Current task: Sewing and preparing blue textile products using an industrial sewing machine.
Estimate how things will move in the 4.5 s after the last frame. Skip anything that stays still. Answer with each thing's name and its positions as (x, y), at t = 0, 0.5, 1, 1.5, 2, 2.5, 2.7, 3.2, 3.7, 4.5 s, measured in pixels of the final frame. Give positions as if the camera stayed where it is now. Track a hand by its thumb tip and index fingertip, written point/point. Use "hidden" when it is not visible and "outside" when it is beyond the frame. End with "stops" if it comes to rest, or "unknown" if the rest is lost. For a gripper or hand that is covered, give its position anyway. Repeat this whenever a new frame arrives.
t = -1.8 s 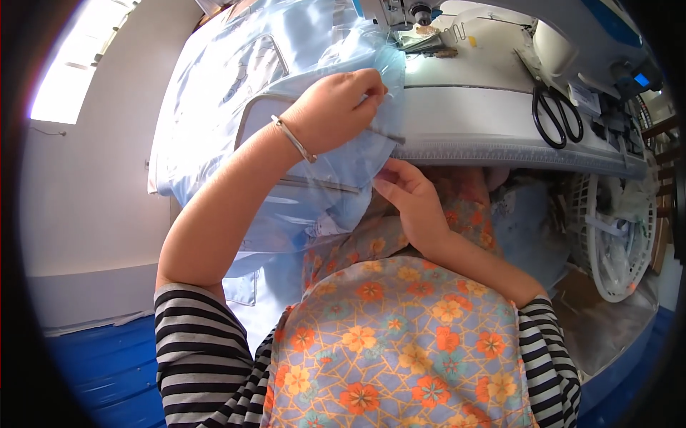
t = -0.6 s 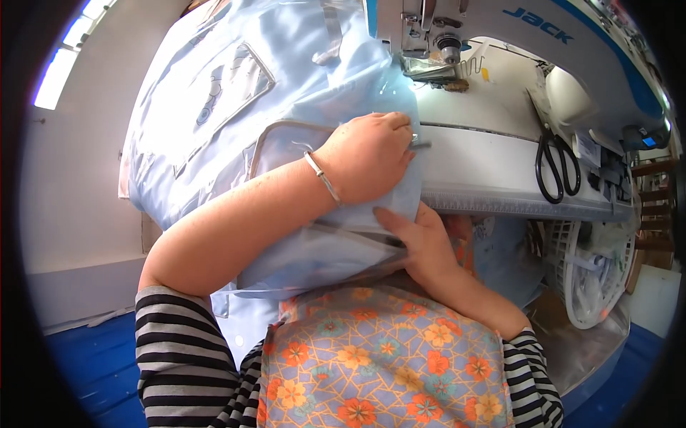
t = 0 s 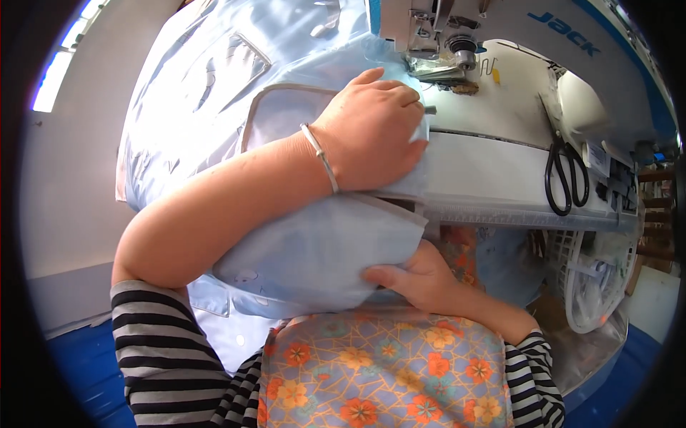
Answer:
light blue fabric cover with clear plastic panel: (316, 219) (320, 197) (325, 184) (327, 172) (278, 206) (198, 238) (197, 223) (233, 236) (299, 217) (310, 210)
left hand: (412, 144)/(415, 108) (398, 140)/(413, 109) (390, 125)/(408, 97) (379, 128)/(407, 99) (338, 311)/(316, 268) (288, 183)/(234, 151) (262, 149)/(239, 115) (232, 73)/(258, 103) (371, 291)/(383, 299) (337, 106)/(345, 54)
right hand: (363, 272)/(348, 250) (369, 236)/(353, 232) (384, 259)/(369, 248) (410, 215)/(393, 209) (355, 198)/(342, 182) (295, 64)/(300, 54) (289, 106)/(283, 83) (235, 155)/(214, 129) (421, 308)/(401, 283) (402, 281)/(421, 273)

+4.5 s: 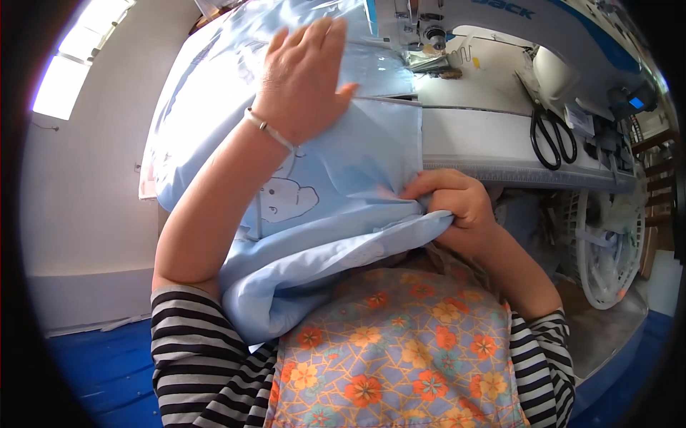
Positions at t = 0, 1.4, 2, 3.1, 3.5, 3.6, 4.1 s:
light blue fabric cover with clear plastic panel: (332, 160) (328, 126) (321, 112) (358, 168) (362, 171) stops
black-handled scissors: (547, 125) (547, 125) (547, 125) (451, 133) (433, 127) stops
left hand: (351, 85)/(354, 47) (384, 165)/(397, 122) (390, 139)/(403, 101) (385, 102)/(388, 95) (389, 101)/(390, 94) stops
right hand: (413, 227)/(429, 219) (421, 226)/(420, 219) (433, 194)/(426, 181) (437, 117)/(447, 144) (408, 102)/(420, 135) (408, 102)/(421, 135) (402, 98)/(416, 131)

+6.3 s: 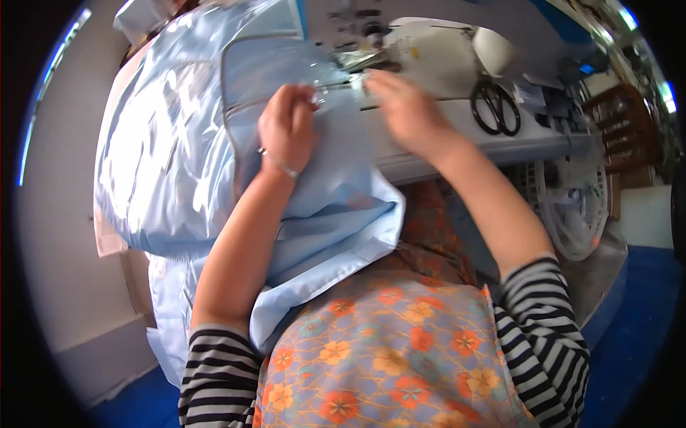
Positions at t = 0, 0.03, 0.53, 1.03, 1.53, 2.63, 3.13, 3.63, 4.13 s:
light blue fabric cover with clear plastic panel: (327, 166) (322, 162) (282, 169) (305, 181) (305, 181) (305, 181) (327, 193) (313, 178) (320, 178)
pale lavender ribbon strip: hidden hidden (539, 197) (474, 175) (473, 124) (314, 206) (267, 173) (226, 138) (242, 165)
left hand: (305, 102)/(314, 97) (300, 103)/(309, 96) (301, 123)/(309, 94) (400, 185)/(424, 153) (356, 120)/(355, 120) (284, 102)/(297, 96) (341, 129)/(341, 126) (330, 82)/(325, 85) (333, 87)/(331, 81)
right hand: (409, 96)/(400, 85) (385, 96)/(375, 83) (550, 201)/(551, 188) (501, 183)/(497, 177) (524, 136)/(524, 143) (391, 115)/(372, 95) (374, 59)/(362, 56) (382, 164)/(364, 150) (383, 100)/(377, 81)

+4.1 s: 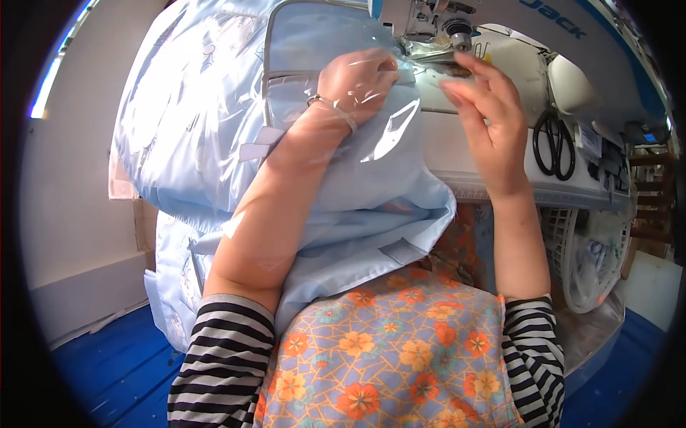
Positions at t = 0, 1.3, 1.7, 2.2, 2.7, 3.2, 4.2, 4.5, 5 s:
light blue fabric cover with clear plastic panel: (354, 160) (356, 159) (334, 150) (349, 180) (359, 170) (355, 175) (362, 170) (370, 177) (375, 177)
pale lavender ribbon strip: (273, 137) (259, 137) (298, 72) (300, 74) (301, 76) (299, 76) (298, 78) (296, 73) (289, 68)
left hand: (392, 74)/(390, 67) (379, 69)/(376, 58) (104, 76)/(94, 67) (385, 74)/(393, 59) (393, 94)/(404, 78) (399, 103)/(405, 80) (391, 95)/(404, 72) (393, 95)/(406, 71) (397, 91)/(406, 72)
right hand: (446, 106)/(446, 84) (415, 114)/(410, 98) (410, 113)/(405, 107) (403, 123)/(397, 109) (438, 178)/(420, 160) (427, 150)/(421, 137) (445, 73)/(429, 63) (447, 68)/(425, 58) (455, 85)/(441, 71)

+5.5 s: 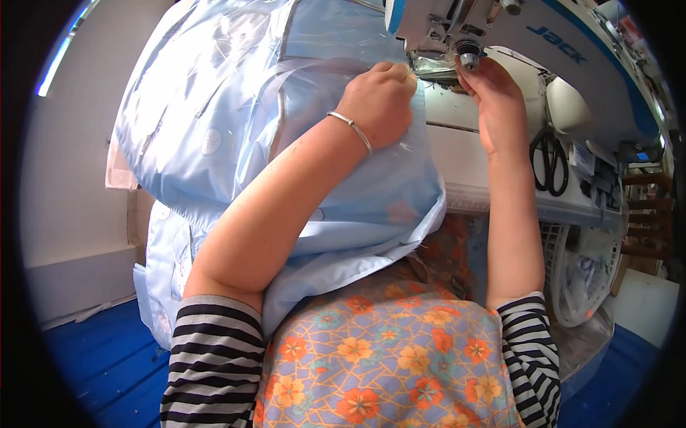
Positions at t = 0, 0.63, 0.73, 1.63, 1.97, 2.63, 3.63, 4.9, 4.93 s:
light blue fabric cover with clear plastic panel: (364, 182) (367, 177) (366, 175) (317, 120) (308, 118) (347, 169) (355, 167) (349, 172) (350, 171)
pale lavender ribbon strip: (300, 66) (299, 62) (298, 64) (296, 45) stops
left hand: (399, 101)/(411, 83) (401, 102)/(405, 91) (403, 106)/(407, 89) (405, 136)/(411, 125) (402, 128)/(411, 117) (400, 122)/(404, 80) (399, 119)/(405, 77) (400, 109)/(406, 75) (401, 108)/(405, 77)
right hand: (467, 70)/(462, 59) (471, 64)/(474, 54) (467, 71)/(468, 63) (438, 147)/(429, 139) (436, 135)/(425, 129) (437, 134)/(428, 131) (510, 66)/(503, 55) (431, 136)/(421, 127) (432, 139)/(422, 130)

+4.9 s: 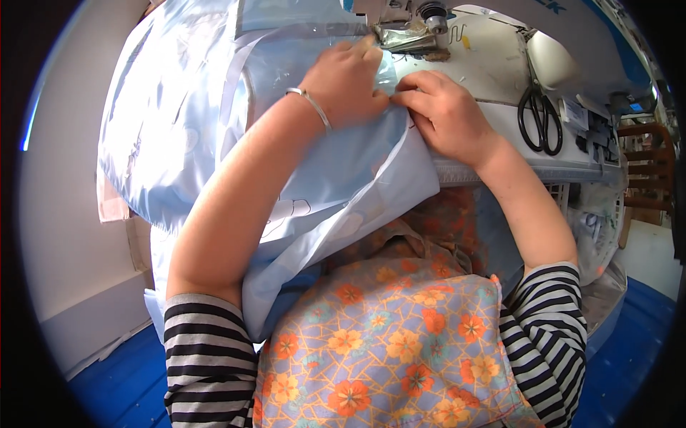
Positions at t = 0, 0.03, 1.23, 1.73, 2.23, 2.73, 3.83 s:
light blue fabric cover with clear plastic panel: (332, 160) (333, 159) (331, 133) (363, 127) (325, 123) (320, 123) (281, 132)
left hand: (375, 87)/(375, 51) (375, 86)/(375, 54) (345, 35)/(347, 32) (366, 6)/outside (329, 19)/(336, 13) (312, 62)/(311, 47) (223, 96)/(213, 90)
right hand: (411, 110)/(399, 102) (413, 113)/(401, 105) (422, 83)/(401, 76) (428, 86)/(409, 80) (425, 88)/(407, 82) (419, 92)/(401, 82) (380, 144)/(387, 128)

